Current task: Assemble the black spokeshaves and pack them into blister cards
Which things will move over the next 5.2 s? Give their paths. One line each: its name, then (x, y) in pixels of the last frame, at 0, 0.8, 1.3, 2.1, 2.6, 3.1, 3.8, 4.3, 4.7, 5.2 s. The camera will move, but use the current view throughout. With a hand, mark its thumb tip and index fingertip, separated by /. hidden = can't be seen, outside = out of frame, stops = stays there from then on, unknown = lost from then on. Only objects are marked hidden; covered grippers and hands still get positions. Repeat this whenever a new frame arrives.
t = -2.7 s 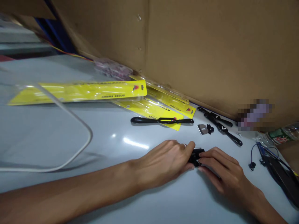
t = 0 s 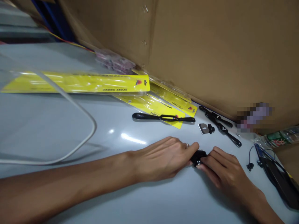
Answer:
black spokeshave: (198, 157) (199, 156) (197, 158) (199, 154) (196, 151) (197, 150) (199, 147) (200, 146) (197, 143) (196, 143)
left hand: (187, 161)/(189, 158) (189, 159)/(189, 156) (186, 160)/(190, 155) (187, 155)/(194, 153) (186, 154)/(197, 147) (189, 152)/(199, 145) (189, 150)/(193, 144) (187, 142)/(189, 144) (190, 143)/(192, 144) (189, 141)/(192, 142)
right hand: (201, 165)/(202, 168) (214, 166)/(198, 160) (218, 156)/(212, 154) (213, 158)/(211, 161) (202, 152)/(206, 157) (205, 152)/(205, 160) (206, 152)/(210, 160) (202, 146)/(213, 147) (200, 143)/(207, 148) (196, 140)/(207, 146)

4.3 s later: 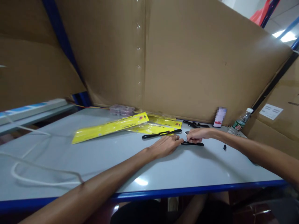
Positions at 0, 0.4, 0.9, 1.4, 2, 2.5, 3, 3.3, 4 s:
left hand: (178, 144)/(180, 145) (179, 143)/(182, 144) (179, 142)/(181, 143) (178, 145)/(185, 146) (177, 144)/(186, 146) (177, 144)/(185, 146) (177, 144)/(186, 144) (177, 144)/(186, 144) (175, 143)/(183, 142)
right hand: (187, 142)/(193, 140) (186, 141)/(191, 142) (183, 140)/(190, 141) (188, 146)/(192, 148) (184, 141)/(191, 147) (188, 145)/(188, 147) (188, 144)/(188, 146) (187, 139)/(191, 143) (190, 141)/(185, 141)

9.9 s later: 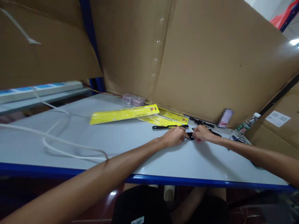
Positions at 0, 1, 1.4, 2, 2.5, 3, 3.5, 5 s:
left hand: (182, 137)/(190, 138) (182, 137)/(190, 138) (182, 137)/(190, 138) (182, 137)/(190, 136) (182, 136)/(188, 131) stops

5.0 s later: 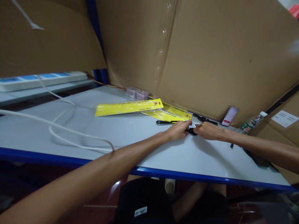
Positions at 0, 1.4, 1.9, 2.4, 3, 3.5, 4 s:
right hand: (200, 132)/(196, 135) (200, 132)/(199, 134) (199, 128)/(197, 130) (195, 133)/(197, 133) (198, 126)/(203, 136) (203, 127)/(198, 129) (202, 126)/(195, 127)

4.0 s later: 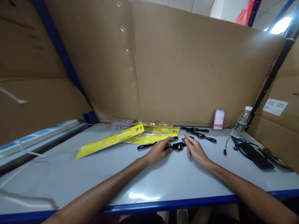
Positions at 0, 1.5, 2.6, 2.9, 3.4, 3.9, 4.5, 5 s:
left hand: (171, 148)/(175, 142) (170, 148)/(175, 142) (171, 150)/(174, 147) (171, 152)/(174, 148) (171, 151)/(178, 148) (171, 150)/(178, 150) stops
right hand: (185, 140)/(181, 141) (183, 139)/(182, 148) (182, 152)/(182, 150) (178, 152)/(182, 153) (184, 149)/(183, 150) (183, 150)/(182, 147) (184, 142)/(187, 148) (183, 151)/(180, 149)

